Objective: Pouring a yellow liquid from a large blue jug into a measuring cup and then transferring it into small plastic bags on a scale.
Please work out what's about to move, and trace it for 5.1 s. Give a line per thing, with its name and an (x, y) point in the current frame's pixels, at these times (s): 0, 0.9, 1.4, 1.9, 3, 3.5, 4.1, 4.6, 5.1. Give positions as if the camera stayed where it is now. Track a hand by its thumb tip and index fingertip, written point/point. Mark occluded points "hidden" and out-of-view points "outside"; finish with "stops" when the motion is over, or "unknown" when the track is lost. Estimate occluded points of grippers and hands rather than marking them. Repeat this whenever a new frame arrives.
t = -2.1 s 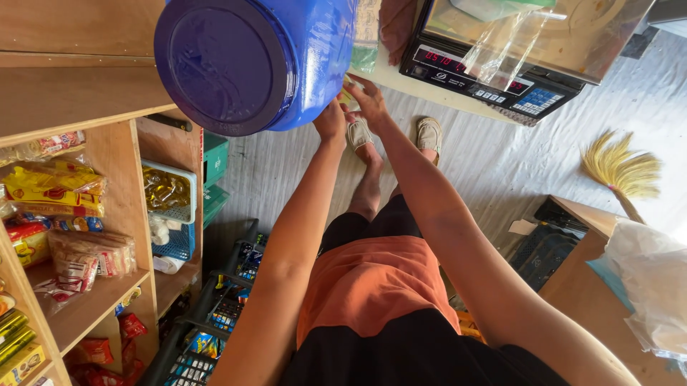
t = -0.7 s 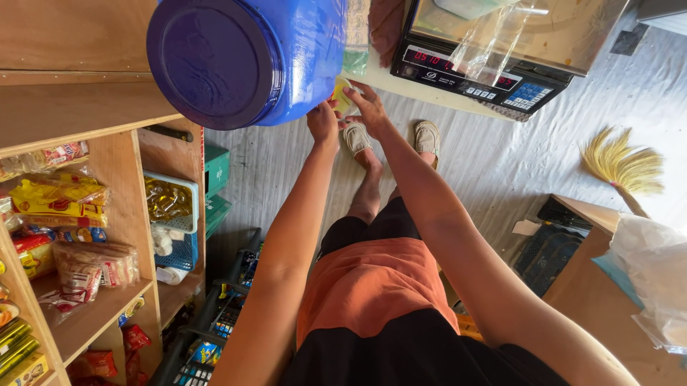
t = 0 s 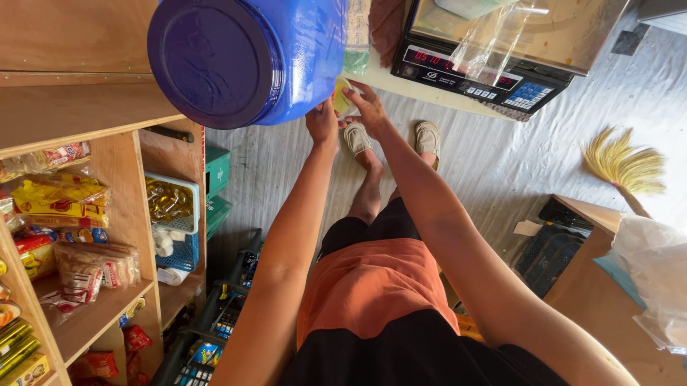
large blue jug: (266, 51) (266, 51) (280, 35) (274, 57) (260, 75) (267, 54) (258, 48) stops
translucent measuring cup: (343, 98) (341, 97) (345, 99) (351, 101) (358, 101) (361, 99) (352, 106) (352, 98) (352, 94)
left hand: (329, 89)/(332, 96) (341, 124)/(332, 116) (305, 85)/(239, 10) (296, 117)/(243, 56) (293, 142)/(240, 93) (309, 106)/(248, 45) (323, 115)/(331, 116) (336, 94)/(337, 92) (334, 88)/(340, 89)
right hand: (346, 90)/(350, 80) (349, 90)/(351, 79) (353, 90)/(357, 78) (355, 92)/(359, 81) (358, 92)/(360, 81) (363, 90)/(363, 80) (359, 96)/(359, 80) stops

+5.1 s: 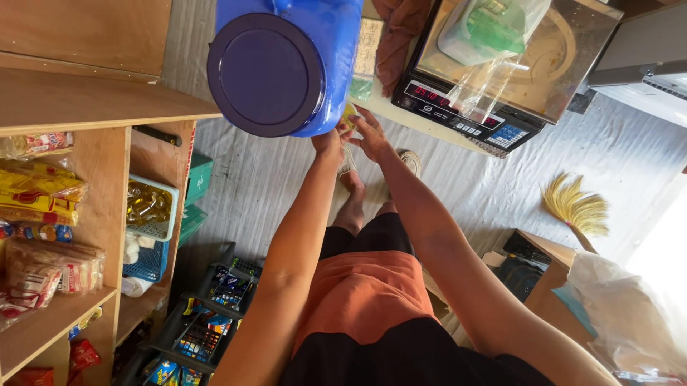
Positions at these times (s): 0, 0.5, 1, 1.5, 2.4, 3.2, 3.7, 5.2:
translucent measuring cup: (348, 118) (348, 118) (349, 111) (350, 112) (396, 160) (555, 208) outside (577, 227)
small clear plastic bag: (482, 89) (482, 89) (482, 89) (482, 89) (482, 89) (482, 89) (482, 89) (483, 73)
left hand: (332, 111)/(337, 112) (330, 110)/(334, 112) (332, 110)/(337, 111) (335, 111)/(337, 109) (414, 194)/(387, 133) unknown
right hand: (352, 116)/(353, 104) (354, 117)/(355, 105) (354, 117)/(354, 106) (355, 119)/(357, 104) (426, 151)/(408, 128) outside/(636, 155) outside/(677, 176) (545, 252)/(598, 200)

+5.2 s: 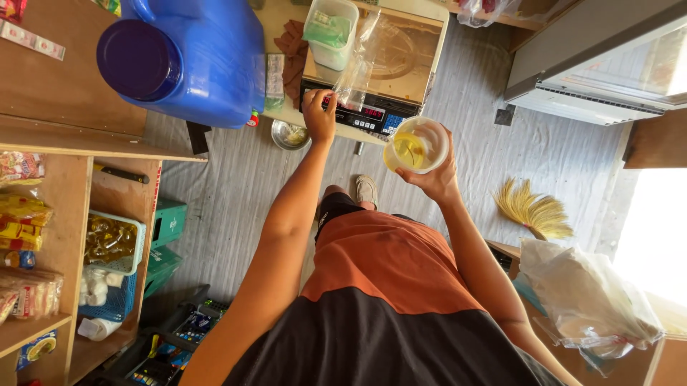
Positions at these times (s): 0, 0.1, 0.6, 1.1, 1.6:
translucent measuring cup: (416, 147) (416, 146) (414, 147) (383, 158) (377, 158)
small clear plastic bag: (357, 64) (358, 63) (355, 73) (366, 84) (364, 104)
left hand: (337, 95)/(330, 91) (333, 89)/(329, 86) (337, 62)/(330, 56) (368, 86)/(365, 69) (365, 104)/(368, 83)
right hand: (398, 170)/(427, 124) (397, 170)/(427, 123) (396, 172)/(423, 121) (387, 194)/(378, 124) (397, 189)/(367, 130)

